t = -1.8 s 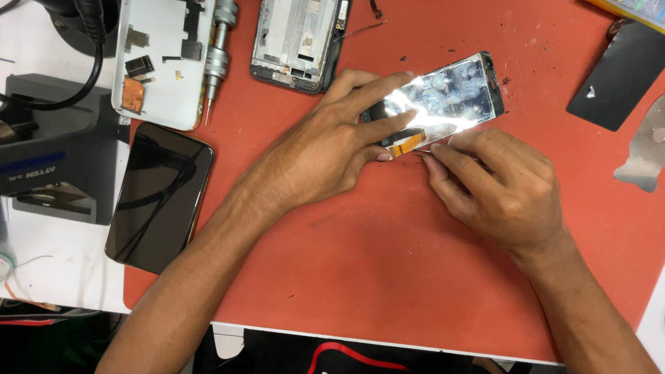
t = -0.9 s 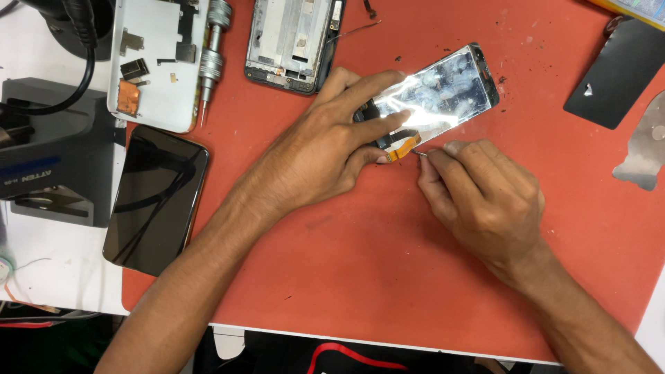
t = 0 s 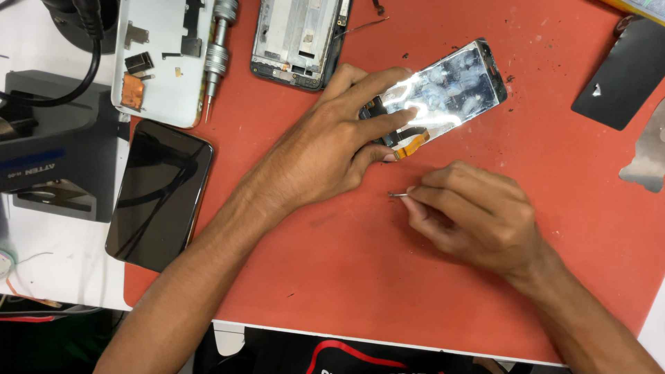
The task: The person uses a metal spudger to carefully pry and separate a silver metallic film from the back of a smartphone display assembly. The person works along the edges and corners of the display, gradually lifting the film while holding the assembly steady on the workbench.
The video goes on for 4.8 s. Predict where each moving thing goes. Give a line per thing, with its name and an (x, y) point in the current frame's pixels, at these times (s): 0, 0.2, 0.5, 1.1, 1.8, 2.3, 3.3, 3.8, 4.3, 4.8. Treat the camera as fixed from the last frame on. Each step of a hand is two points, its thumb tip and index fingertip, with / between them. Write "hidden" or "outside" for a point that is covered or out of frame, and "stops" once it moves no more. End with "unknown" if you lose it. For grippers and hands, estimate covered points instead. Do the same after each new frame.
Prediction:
smartphone display assembly with silver film and orange flex cable: (434, 99) (435, 99) (442, 103) (442, 103) (442, 103) (437, 99) (448, 117) stops
thin metal tweezer-like pry tool: (405, 195) (458, 172) (469, 176) (577, 138) (617, 109) (458, 143) (444, 156) hidden hidden hidden
left hand: (387, 146)/(410, 117) (391, 153)/(428, 103) (430, 165)/(437, 158) (485, 131)/(430, 147) (529, 33)/(578, 1) (417, 172)/(425, 66) (390, 157)/(441, 66) (372, 138)/(442, 73) (365, 137)/(444, 78) (376, 138)/(442, 78)
right hand: (410, 196)/(421, 198) (437, 164)/(444, 165) (447, 167)/(453, 162) (534, 116)/(540, 118) (595, 81)/(594, 76) (465, 138)/(444, 140) (469, 139)/(443, 157) (452, 141)/(440, 155) (458, 141)/(435, 155) (464, 141)/(433, 154)

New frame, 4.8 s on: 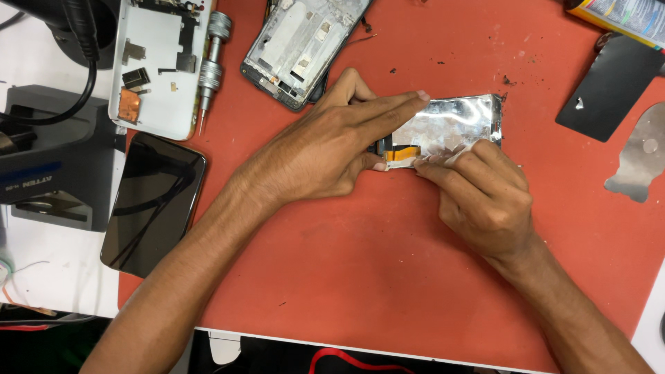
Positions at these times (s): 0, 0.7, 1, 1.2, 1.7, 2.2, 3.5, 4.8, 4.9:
left hand: (366, 151)/(428, 96) (355, 148)/(426, 98) (358, 149)/(427, 97) (361, 150)/(427, 94) (365, 151)/(425, 96) (365, 151)/(424, 99) (357, 147)/(427, 102) (388, 164)/(421, 95) (389, 163)/(422, 96)

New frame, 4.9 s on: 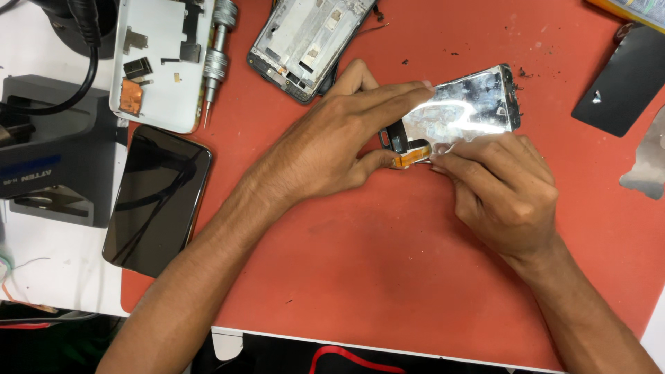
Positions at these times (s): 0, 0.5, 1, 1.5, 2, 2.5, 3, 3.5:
left hand: (397, 159)/(435, 88) (397, 165)/(435, 93) (396, 162)/(434, 92) (399, 163)/(433, 91) (397, 163)/(434, 90) (392, 157)/(429, 100) (390, 163)/(432, 102) (388, 156)/(433, 108)
right hand: (455, 146)/(439, 166) (462, 146)/(432, 167) (451, 146)/(435, 165) (448, 150)/(431, 162) (456, 157)/(429, 168) (446, 157)/(436, 171) (453, 149)/(436, 165) (457, 153)/(429, 168)

